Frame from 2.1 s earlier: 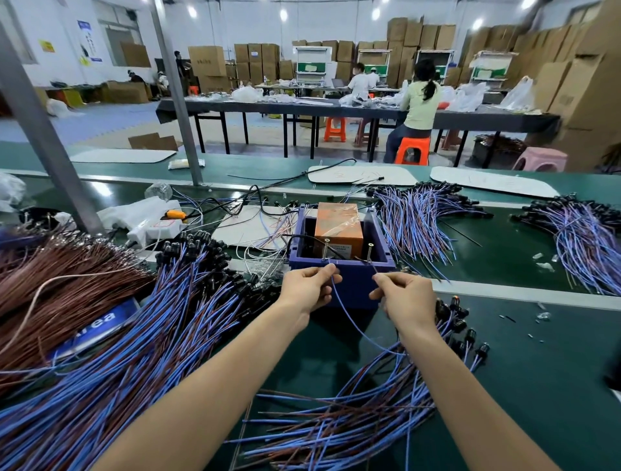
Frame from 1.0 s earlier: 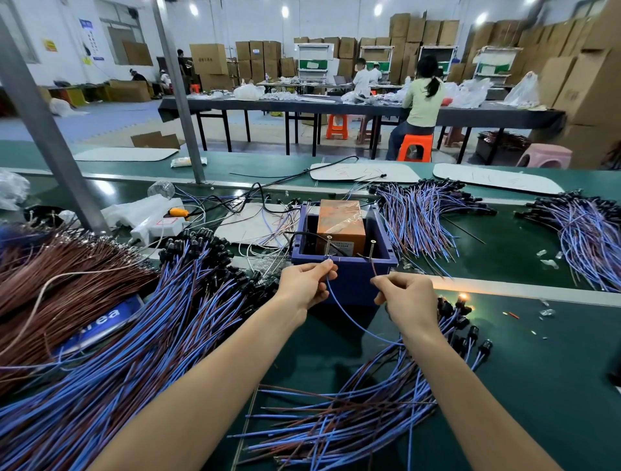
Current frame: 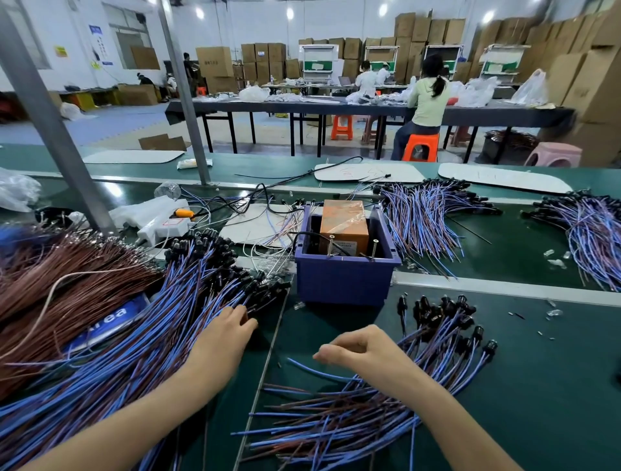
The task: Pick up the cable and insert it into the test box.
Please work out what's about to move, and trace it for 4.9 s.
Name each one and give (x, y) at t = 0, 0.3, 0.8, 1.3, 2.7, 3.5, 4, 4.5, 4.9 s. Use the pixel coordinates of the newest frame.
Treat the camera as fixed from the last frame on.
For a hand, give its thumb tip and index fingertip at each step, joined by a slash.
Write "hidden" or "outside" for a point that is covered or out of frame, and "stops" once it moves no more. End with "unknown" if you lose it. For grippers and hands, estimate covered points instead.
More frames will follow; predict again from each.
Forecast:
blue and brown cable with black lamp socket: hidden hidden hidden (320, 323) hidden hidden hidden (375, 328) (379, 343)
left hand: (236, 336)/(258, 315) (225, 354)/(251, 324) (247, 325)/(280, 291) (326, 328)/(341, 296) unknown
right hand: (316, 346)/(311, 359) (325, 345)/(317, 358) (321, 355)/(319, 367) (371, 291)/(356, 295) unknown

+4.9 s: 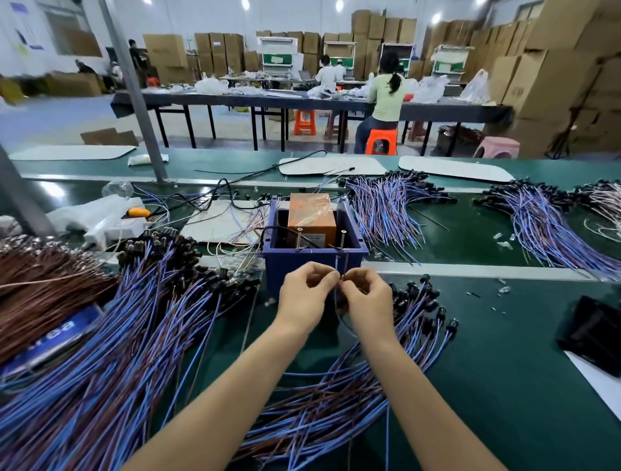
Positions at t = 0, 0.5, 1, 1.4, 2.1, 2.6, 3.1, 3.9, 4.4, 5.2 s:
blue and brown cable with black lamp socket: (351, 331) (361, 327) (362, 328) (362, 328) (353, 359) (336, 369) hidden hidden hidden hidden
blue and brown cable with black lamp socket: hidden hidden hidden hidden hidden hidden (319, 323) (348, 332) (350, 339) (352, 342)
left hand: (334, 273)/(337, 273) (305, 255)/(313, 260) (301, 256)/(309, 261) (300, 256)/(307, 260) (273, 319)/(279, 327) (212, 342)/(213, 315) (313, 336)/(321, 329) (291, 298)/(292, 296) (312, 257)/(312, 255) (309, 259)/(312, 261)
right hand: (341, 283)/(341, 281) (346, 272)/(340, 272) (346, 272)/(339, 270) (348, 271)/(340, 270) (312, 343)/(308, 356) (282, 365)/(275, 375) (314, 300)/(295, 309) (365, 277)/(384, 296) (331, 271)/(326, 278) (329, 278)/(323, 286)

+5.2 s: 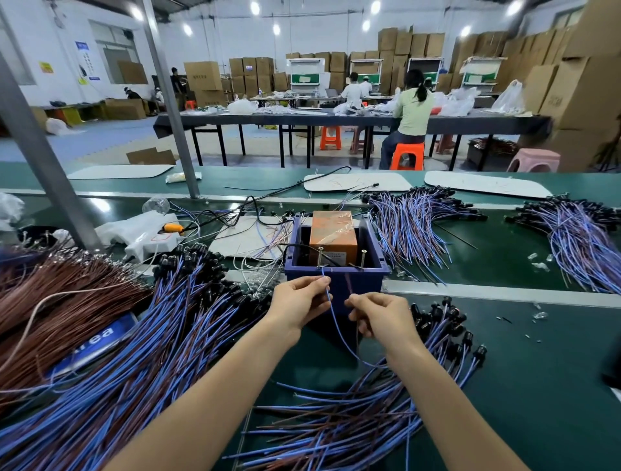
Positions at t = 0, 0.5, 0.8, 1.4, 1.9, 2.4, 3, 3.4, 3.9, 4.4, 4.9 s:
blue and brown cable with black lamp socket: (371, 364) (350, 393) hidden hidden hidden hidden hidden hidden hidden hidden hidden
blue and brown cable with black lamp socket: hidden hidden hidden hidden (342, 344) (381, 362) (372, 353) (374, 342) (366, 347) (362, 344) (361, 344)
left hand: (329, 277)/(332, 280) (251, 333)/(253, 326) (237, 341)/(253, 320) (248, 341)/(279, 295) (315, 356)/(329, 343) (357, 368)/(349, 325) (288, 339)/(291, 336) (327, 313)/(340, 310) (337, 291)/(348, 292) (319, 283)/(331, 290) (323, 285)/(334, 292)
right hand: (349, 297)/(342, 306) (296, 364)/(295, 374) (306, 358)/(302, 370) (322, 351)/(313, 355) (384, 295)/(374, 289) (407, 289)/(396, 279) (438, 310)/(442, 295) (337, 316)/(330, 287) (356, 295)/(349, 293) (362, 295)/(357, 300) (364, 297)/(358, 303)

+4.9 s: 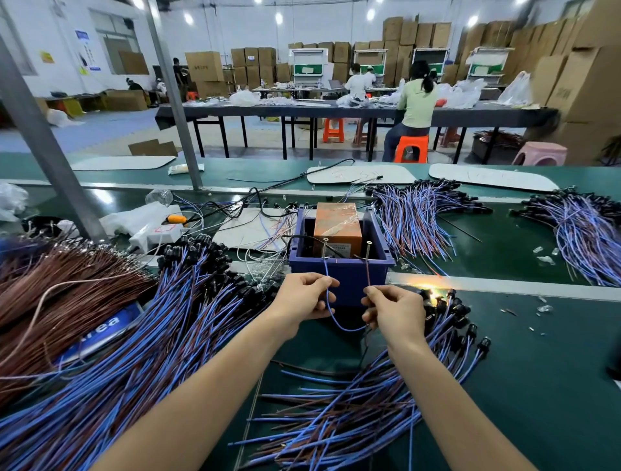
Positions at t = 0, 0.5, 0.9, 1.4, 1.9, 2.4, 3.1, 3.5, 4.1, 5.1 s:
blue and brown cable with black lamp socket: (366, 335) (374, 365) hidden hidden hidden hidden hidden hidden hidden hidden
blue and brown cable with black lamp socket: hidden hidden hidden hidden hidden (328, 328) (355, 368) (357, 364) (363, 360) (375, 337)
left hand: (327, 277)/(339, 283) (287, 319)/(305, 316) (251, 322)/(248, 317) (263, 316)/(254, 315) (266, 315)/(265, 307) (323, 332)/(331, 335) (315, 291)/(318, 294) (334, 274)/(341, 274) (327, 267)/(332, 269) (322, 255)/(323, 251)
right hand: (369, 289)/(362, 294) (332, 353)/(330, 363) (303, 376)/(294, 375) (316, 363)/(304, 369) (318, 353)/(305, 362) (357, 300)/(345, 302) (371, 295)/(380, 278) (350, 287)/(347, 292) (364, 285)/(359, 292) (380, 262)/(376, 264)

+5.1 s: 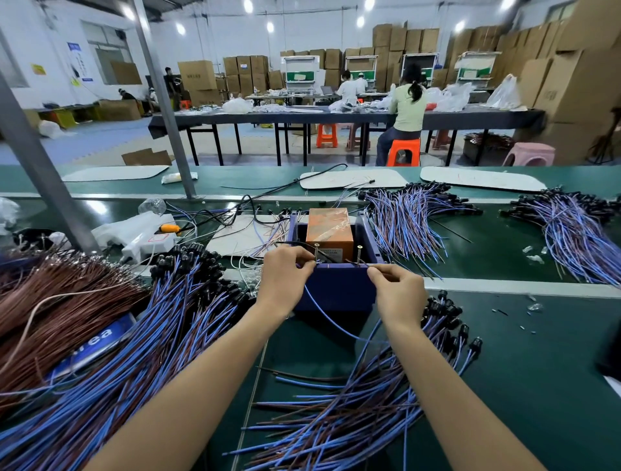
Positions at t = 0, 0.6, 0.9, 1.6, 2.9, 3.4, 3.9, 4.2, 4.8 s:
blue and brown cable with black lamp socket: (371, 341) (370, 343) (370, 343) (369, 344) (322, 397) (333, 384) stops
blue and brown cable with black lamp socket: hidden hidden hidden hidden hidden hidden hidden (298, 282) (373, 305)
left hand: (314, 261)/(315, 257) (311, 261)/(313, 256) (311, 261)/(313, 256) (315, 256)/(314, 255) (253, 346)/(262, 352) unknown
right hand: (371, 266)/(367, 268) (368, 257)/(365, 257) (369, 257)/(366, 257) (360, 252)/(359, 251) (302, 375)/(298, 369) unknown

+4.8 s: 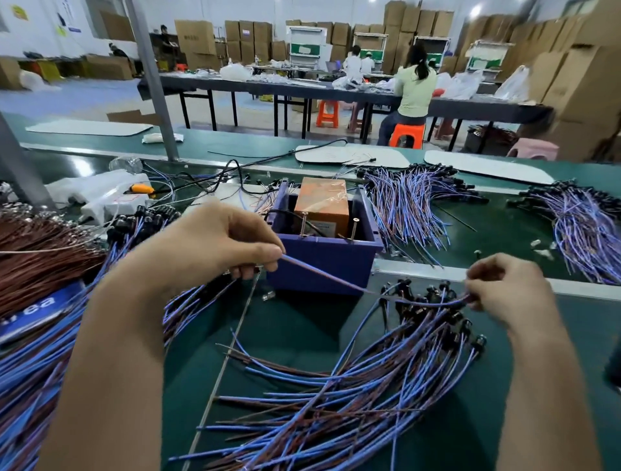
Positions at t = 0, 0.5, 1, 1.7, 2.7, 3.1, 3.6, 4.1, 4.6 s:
blue and brown cable with black lamp socket: (369, 291) (363, 339) (366, 345) (375, 328) (369, 332) (351, 338) (333, 368) stops
blue and brown cable with black lamp socket: hidden hidden hidden hidden hidden hidden (186, 314) (300, 307) (382, 310)
left hand: (284, 257)/(286, 257) (328, 251)/(333, 252) (333, 245)/(330, 245) (294, 250)/(297, 251) (289, 252)/(293, 253) (281, 232)/(284, 243) (221, 279)/(246, 271) (344, 232)/(346, 201) (376, 265)/(369, 240)
right hand: (470, 288)/(467, 277) (383, 254)/(383, 249) (339, 259)/(339, 252) (382, 266)/(372, 249) (372, 266)/(358, 248) (312, 300)/(297, 304) (296, 313)/(280, 304) (321, 255)/(305, 253) (427, 246)/(438, 210)

